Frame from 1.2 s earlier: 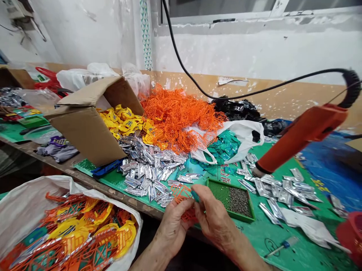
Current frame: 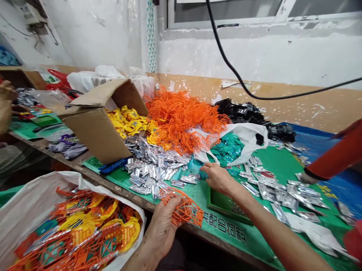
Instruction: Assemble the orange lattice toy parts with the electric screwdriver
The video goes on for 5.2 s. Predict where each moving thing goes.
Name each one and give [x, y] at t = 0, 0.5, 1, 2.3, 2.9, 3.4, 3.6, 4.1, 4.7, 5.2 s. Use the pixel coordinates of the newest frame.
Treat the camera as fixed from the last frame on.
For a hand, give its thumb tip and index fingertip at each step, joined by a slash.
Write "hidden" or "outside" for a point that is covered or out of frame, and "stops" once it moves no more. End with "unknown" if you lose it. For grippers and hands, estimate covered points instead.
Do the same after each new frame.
orange lattice toy frame: [183, 209] [181, 203] [183, 201] [187, 201] [188, 202] [205, 218] [206, 219] [208, 217] [204, 210] [204, 209]
teal plastic toy piece: [204, 175] [200, 185] [194, 199] [194, 203] [194, 206] [207, 215] [209, 216] [210, 214] [207, 207] [206, 207]
orange electric screwdriver: [337, 157] [337, 157] [337, 157] [337, 157] [337, 157] outside [335, 134] [276, 139] [255, 146] [254, 145]
left hand: [185, 195]/[182, 197] [180, 191]/[180, 193] [192, 194]/[192, 190] [192, 196]/[193, 192] [199, 206]/[197, 196] [211, 217]/[208, 206] [211, 219]/[211, 210] [214, 218]/[215, 207] [210, 208]/[209, 199] [208, 207]/[207, 197]
right hand: [211, 177]/[201, 173] [205, 174]/[201, 175] [191, 204]/[188, 199] [192, 207]/[190, 194] [191, 217]/[192, 198] [314, 148]/[359, 139] [297, 145]/[310, 140] [238, 157]/[244, 157] [225, 160]/[228, 159] [224, 160]/[226, 161]

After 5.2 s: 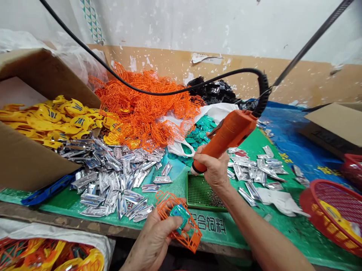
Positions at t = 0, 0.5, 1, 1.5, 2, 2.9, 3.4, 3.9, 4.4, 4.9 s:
orange electric screwdriver: [224, 139] [224, 141] [222, 143] [283, 143] hidden hidden hidden hidden [239, 144] [229, 146]
left hand: [182, 216]/[182, 201] [183, 215]/[183, 202] [181, 215]/[180, 201] [184, 218]/[182, 202] [185, 223]/[184, 210] [188, 224]/[185, 211] [189, 224]/[184, 210] [188, 228]/[189, 206] [188, 220]/[188, 207] [186, 218]/[185, 206]
right hand: [195, 154]/[198, 154] [193, 156]/[197, 156] [193, 157]/[196, 155] [212, 162]/[219, 146] [197, 211]/[220, 171] [194, 222]/[211, 215] [192, 212]/[204, 185] [217, 192]/[235, 148] [200, 157]/[204, 157] [196, 158]/[199, 157]

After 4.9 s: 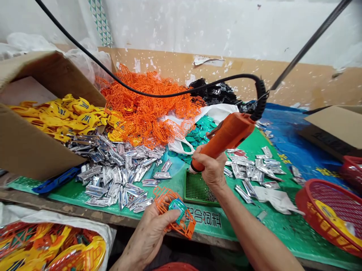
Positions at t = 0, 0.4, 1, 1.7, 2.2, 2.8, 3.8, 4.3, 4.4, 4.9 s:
orange lattice toy frame: [175, 212] [175, 211] [172, 211] [171, 210] [172, 210] [171, 210] [170, 213] [172, 208] [173, 207] [173, 198]
teal plastic toy piece: [178, 210] [177, 208] [173, 207] [172, 206] [172, 206] [172, 206] [171, 208] [174, 206] [175, 205] [175, 200]
orange electric screwdriver: [223, 141] [220, 141] [244, 135] [263, 163] [263, 166] [259, 169] [265, 173] [298, 161] [295, 155] [244, 163]
left hand: [183, 208]/[183, 199] [182, 207]/[179, 196] [178, 205]/[176, 197] [177, 203]/[175, 192] [178, 204]/[175, 194] [177, 204]/[177, 193] [177, 207]/[176, 201] [179, 205]/[179, 197] [180, 206]/[179, 197] [178, 202]/[179, 198]
right hand: [194, 153]/[197, 153] [192, 154]/[195, 155] [203, 152]/[207, 149] [204, 188]/[220, 150] [201, 189]/[218, 154] [196, 190]/[213, 157] [195, 196]/[207, 161] [228, 179]/[245, 152] [238, 172]/[254, 149] [230, 176]/[234, 155]

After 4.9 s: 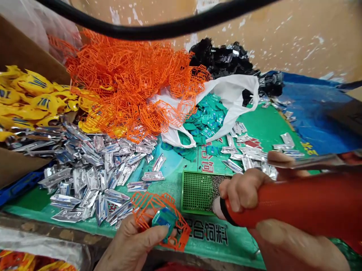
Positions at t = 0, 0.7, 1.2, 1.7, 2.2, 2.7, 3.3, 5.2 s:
orange lattice toy frame: [161, 220] [163, 219] [165, 218] [165, 219] [165, 230] [164, 232] [165, 234] outside
teal plastic toy piece: [164, 222] [165, 220] [167, 218] [166, 215] [166, 221] [166, 223] [167, 225] outside
orange electric screwdriver: [303, 202] [263, 187] [273, 187] hidden hidden hidden hidden hidden
left hand: [168, 228]/[171, 217] [171, 224]/[178, 210] [173, 222]/[178, 205] [163, 211]/[167, 202] [165, 216]/[170, 206] [163, 217]/[172, 208] [165, 219]/[173, 214] unknown
right hand: [267, 224]/[272, 173] [213, 211]/[219, 201] [214, 208]/[222, 192] [220, 213]/[231, 172] unknown

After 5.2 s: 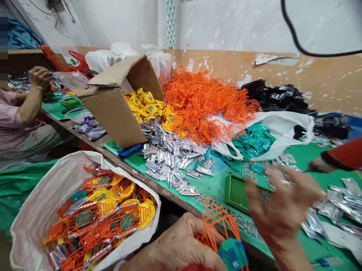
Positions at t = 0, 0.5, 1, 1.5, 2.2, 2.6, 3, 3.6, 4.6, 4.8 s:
orange lattice toy frame: [225, 241] [176, 226] [197, 204] [204, 198] [217, 191] [231, 204] [237, 214] [233, 213] [226, 206] [228, 204]
teal plastic toy piece: [233, 254] [181, 223] [202, 201] [209, 198] [219, 190] [231, 204] [238, 212] [233, 211] [225, 204] [226, 203]
silver toy piece: hidden hidden [207, 189] [215, 201] [225, 208] hidden hidden hidden [229, 220] [230, 222]
left hand: outside/[238, 261] [181, 214]/[184, 201] [200, 196]/[200, 184] [209, 197]/[208, 184] [219, 213]/[230, 206] [219, 223]/[244, 221] [224, 233]/[250, 234] [228, 234]/[242, 231] [219, 221]/[229, 214] [209, 213]/[217, 209]

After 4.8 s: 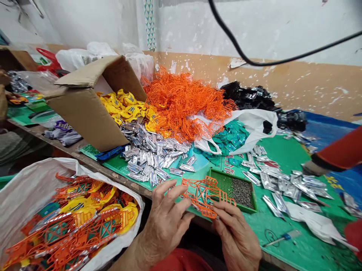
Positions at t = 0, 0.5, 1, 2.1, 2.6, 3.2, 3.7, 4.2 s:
orange lattice toy frame: [205, 196] [205, 198] [204, 198] [209, 209] [205, 206] [203, 214] [191, 207] [193, 194]
teal plastic toy piece: [203, 195] [203, 197] [203, 197] [208, 209] [204, 203] hidden hidden hidden
orange electric screwdriver: [338, 154] [338, 154] [338, 154] [338, 154] [338, 154] [338, 154] [338, 154] [314, 90]
silver toy piece: [206, 212] [207, 214] [206, 213] [211, 227] [208, 227] [203, 226] [192, 199] [194, 188]
left hand: [188, 206]/[193, 201] [187, 206]/[199, 211] [190, 208]/[199, 215] [201, 230]/[209, 233] [194, 224]/[204, 226] [199, 230]/[216, 232] [198, 201]/[200, 207] [201, 185]/[204, 197]
right hand: [216, 217]/[210, 211] [217, 221]/[212, 213] [215, 221]/[212, 213] [210, 225]/[212, 226] [212, 226]/[207, 224] [209, 228]/[218, 211] [318, 166]/[358, 154] [270, 122]/[272, 117]

